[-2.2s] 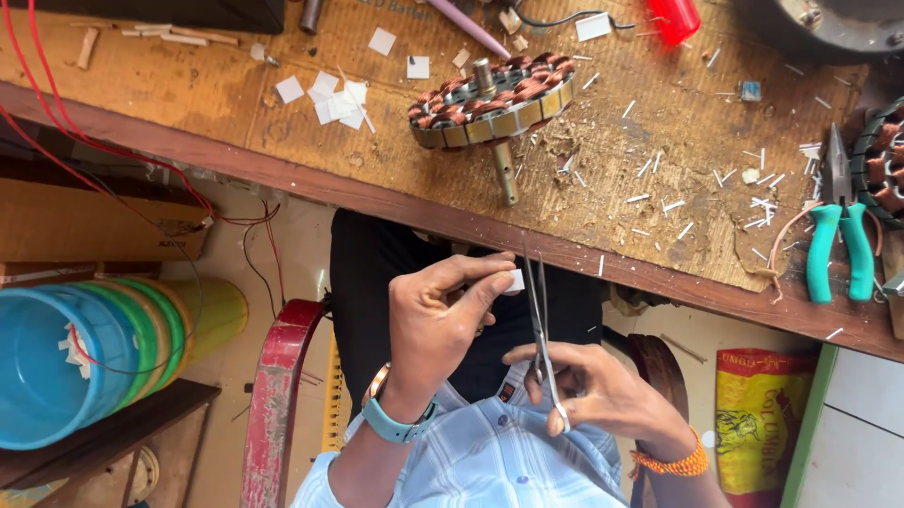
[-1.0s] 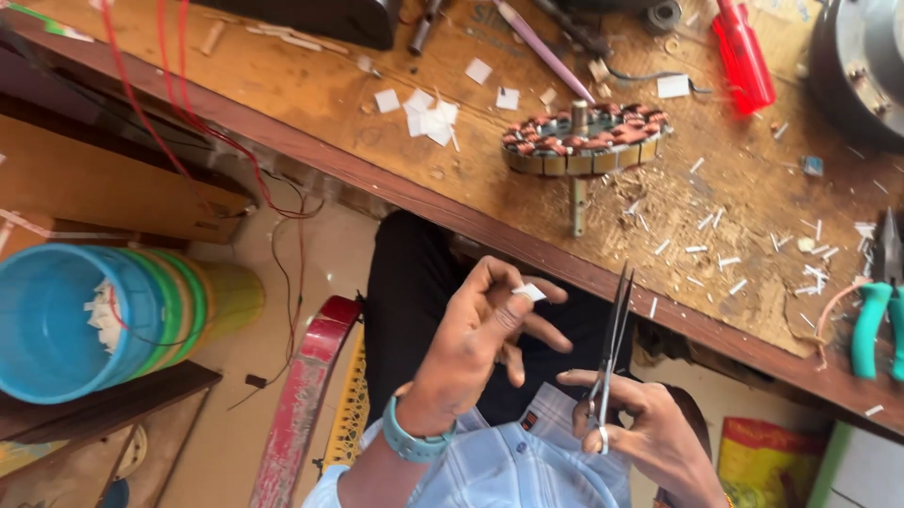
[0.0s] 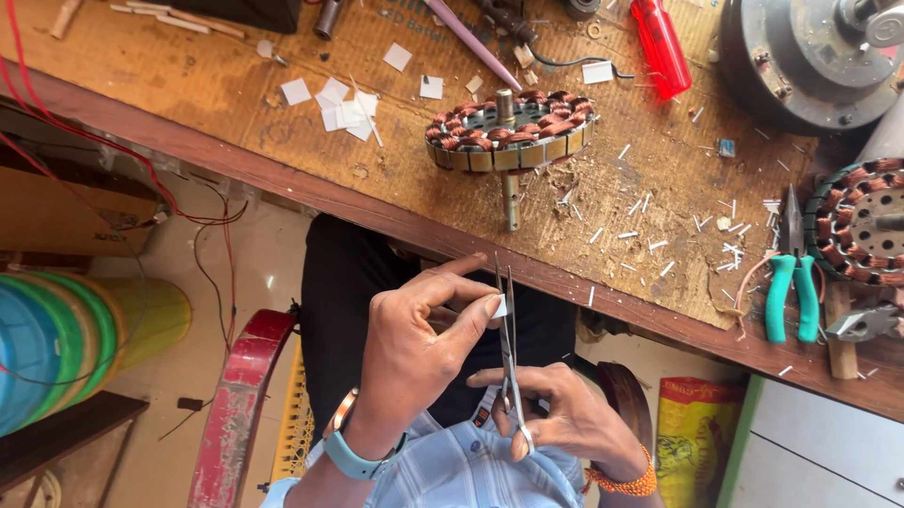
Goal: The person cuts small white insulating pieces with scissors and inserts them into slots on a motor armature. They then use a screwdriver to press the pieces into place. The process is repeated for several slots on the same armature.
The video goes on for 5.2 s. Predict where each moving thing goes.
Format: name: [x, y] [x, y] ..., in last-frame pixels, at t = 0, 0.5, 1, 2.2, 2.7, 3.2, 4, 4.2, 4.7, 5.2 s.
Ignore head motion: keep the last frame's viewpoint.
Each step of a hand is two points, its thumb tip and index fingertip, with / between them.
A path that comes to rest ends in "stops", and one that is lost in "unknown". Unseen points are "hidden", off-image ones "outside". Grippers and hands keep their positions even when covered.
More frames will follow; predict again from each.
steel scissors: [508, 353] [511, 357] [511, 356] [678, 226] stops
small white insulating paper piece: [497, 306] [502, 310] [497, 307] [551, 279] [535, 275] [538, 268] [547, 241] [546, 260] [557, 257] [531, 281]
left hand: [489, 303]/[490, 295] [495, 304]/[498, 297] [492, 301]/[495, 296] [533, 276]/[538, 274] [530, 276]/[526, 272] [537, 264]/[532, 265] [534, 263]/[536, 232] [553, 260]/[549, 246] [563, 262]/[561, 254] [534, 285]/[525, 279]
right hand: [502, 457]/[475, 390] [500, 456]/[477, 391] [509, 451]/[485, 398] [614, 306]/[593, 276] [542, 282]/[548, 267] [546, 275]/[552, 265] [543, 244]/[535, 241] [562, 260]/[552, 257] [560, 256]/[562, 243] [531, 286]/[534, 283]

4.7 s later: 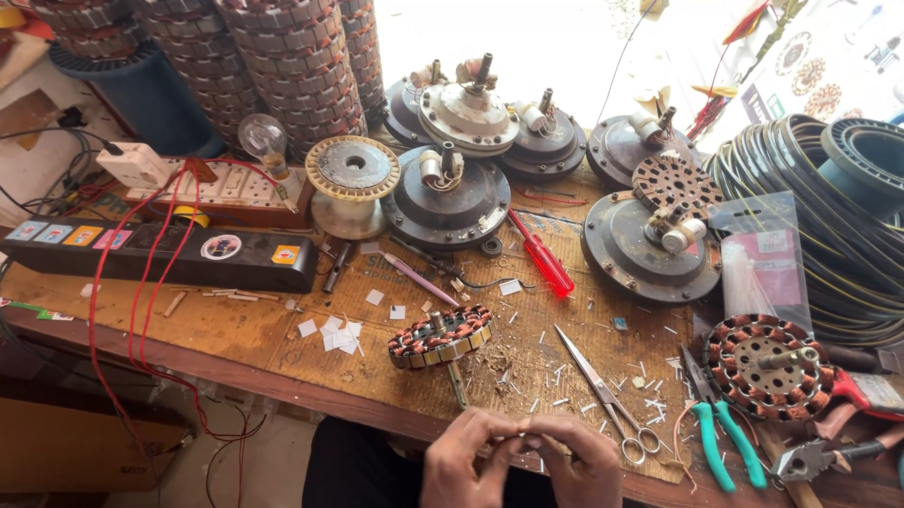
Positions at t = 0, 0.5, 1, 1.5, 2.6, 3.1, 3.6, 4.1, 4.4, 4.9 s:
copper-wound motor armature with shaft: [441, 339] [441, 339] [441, 339] [441, 339] [441, 339] [441, 339] [441, 344] [448, 373] [442, 363] [446, 359]
small white insulating paper piece: [521, 436] [501, 463] [506, 482] [504, 479] outside outside outside [567, 420] [480, 395] [485, 389]
left hand: [521, 440]/[517, 433] [500, 466]/[493, 462] [503, 483]/[495, 487] [503, 476]/[491, 477] outside outside [455, 366]/[438, 299] [486, 386]/[459, 291] [472, 379]/[439, 288] [464, 365]/[467, 323]
right hand: [529, 435]/[528, 422] [505, 469]/[506, 465] [507, 493]/[515, 481] [513, 486]/[517, 470] outside outside outside [568, 420]/[572, 411] [485, 390]/[487, 386] [492, 384]/[496, 381]

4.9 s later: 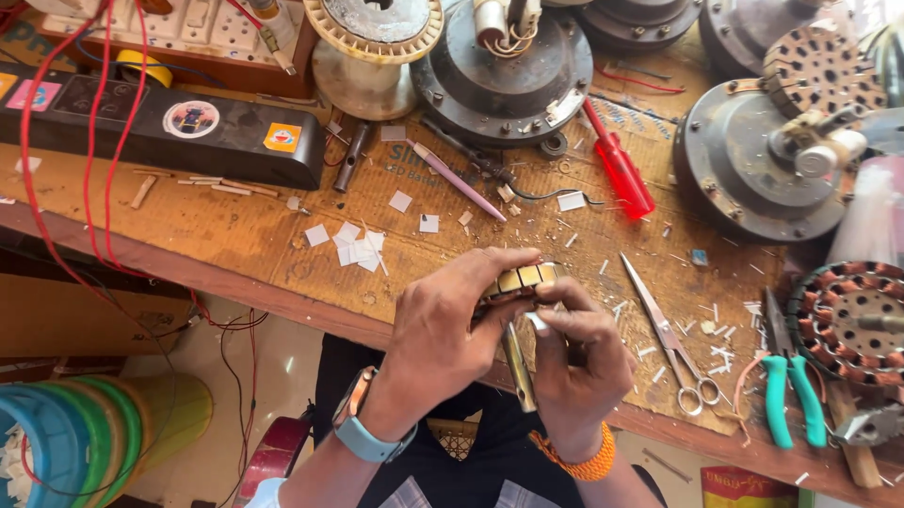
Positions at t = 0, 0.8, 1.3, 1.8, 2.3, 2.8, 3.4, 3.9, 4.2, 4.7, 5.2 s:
copper-wound motor armature with shaft: [497, 289] [502, 282] [505, 287] [504, 287] [506, 300] [517, 296] [524, 292] [526, 318] [511, 328] [505, 348] [507, 350]
small white insulating paper piece: [535, 322] [555, 278] [542, 293] [535, 290] [541, 310] [555, 306] [554, 325] [554, 340] [537, 344] [530, 370] [531, 367]
left hand: [521, 300]/[533, 251] [524, 296]/[535, 244] [533, 307]/[545, 256] [541, 311]/[546, 250] [528, 316]/[536, 271] [542, 313]/[552, 272] [550, 308]/[550, 266] [547, 353]/[557, 292] [545, 363]/[515, 296] [534, 393]/[518, 314] [534, 376]/[506, 319]
right hand: [543, 316]/[551, 315] [559, 279]/[574, 261] [560, 301]/[556, 285] [557, 302]/[557, 290] [562, 318]/[562, 307] [576, 322]/[570, 306] [582, 324]/[566, 302] [548, 344]/[574, 289] [540, 346]/[551, 299] [526, 374]/[548, 320] [531, 364]/[545, 321]

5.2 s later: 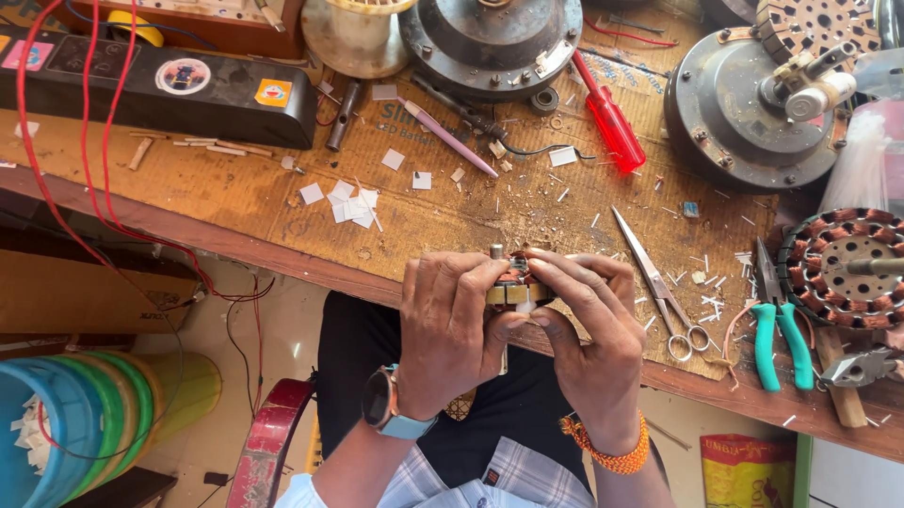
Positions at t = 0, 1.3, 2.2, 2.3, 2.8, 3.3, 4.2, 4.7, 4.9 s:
copper-wound motor armature with shaft: [501, 292] [514, 287] [520, 223] [526, 214] stops
small white insulating paper piece: [311, 193] [311, 193] [311, 193] [311, 193] hidden hidden hidden [309, 326] [306, 329]
left hand: [527, 313]/[500, 262] [561, 322]/[524, 286] [541, 256]/[543, 226] [551, 232]/[557, 203] [376, 198]/[341, 164] [303, 241]/[290, 199] [329, 290]/[328, 265] [308, 341]/[330, 315] [310, 317]/[322, 310]
right hand: [525, 305]/[537, 261] [558, 310]/[561, 278] [653, 301]/[657, 281] [707, 312]/[706, 301] [673, 352]/[697, 322] [690, 345]/[719, 305] [754, 364]/[760, 341] [727, 360]/[734, 339] [743, 371]/[759, 356]

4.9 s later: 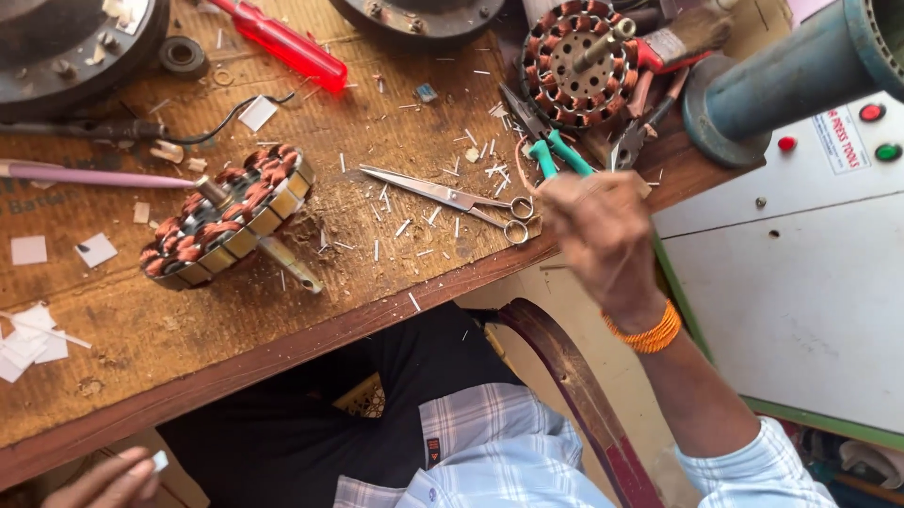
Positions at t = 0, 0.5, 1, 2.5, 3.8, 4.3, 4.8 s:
steel scissors: [455, 199] [464, 205] [519, 245] [475, 299] [446, 349] [444, 349] [487, 253]
small white insulating paper piece: [158, 461] [244, 470] [386, 349] [394, 322] [371, 337] [371, 334] [323, 332]
left hand: [157, 444]/[169, 423] [240, 479]/[231, 454] [382, 337]/[383, 320] [378, 314]/[384, 305] [377, 323]/[381, 314] [376, 318]/[383, 310] [336, 320]/[346, 312]
right hand: [552, 207]/[553, 188] [523, 244]/[520, 200] [552, 282]/[550, 210] [499, 380]/[466, 350] [500, 448]/[450, 399] [490, 442]/[453, 401] [510, 328]/[475, 294]

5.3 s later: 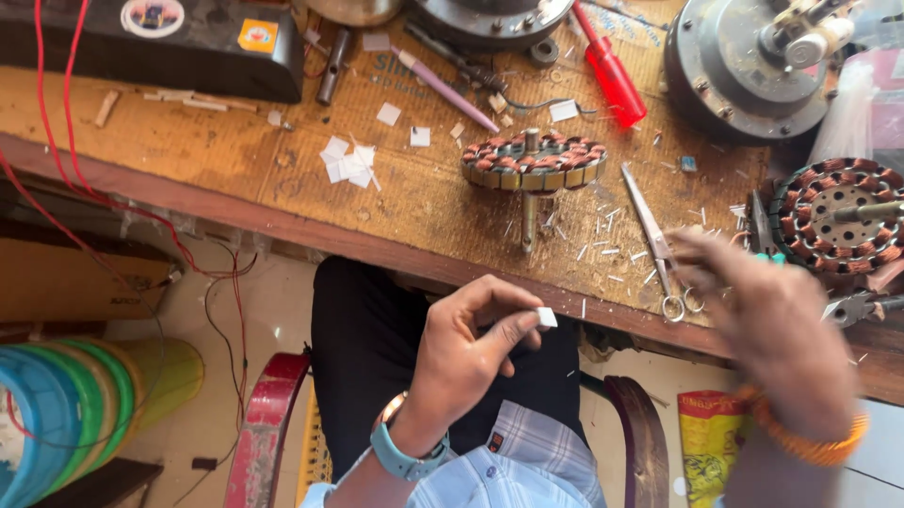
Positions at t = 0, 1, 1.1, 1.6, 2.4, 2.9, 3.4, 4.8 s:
small white insulating paper piece: [545, 317] [538, 316] [539, 315] [547, 307] [545, 325] [553, 334] [528, 313] [639, 300]
left hand: [533, 315]/[537, 308] [534, 317]/[533, 312] [532, 313]/[531, 308] [546, 311]/[544, 300] [543, 326]/[536, 317] [547, 332]/[541, 323] [526, 314]/[521, 302] [545, 213]/[597, 135]
right hand: [668, 281]/[659, 242] [544, 321]/[556, 309] [543, 320]/[552, 303] [565, 307]/[558, 297] [538, 325]/[559, 313] [550, 340]/[556, 320] [524, 313]/[539, 302] [651, 307]/[639, 299]

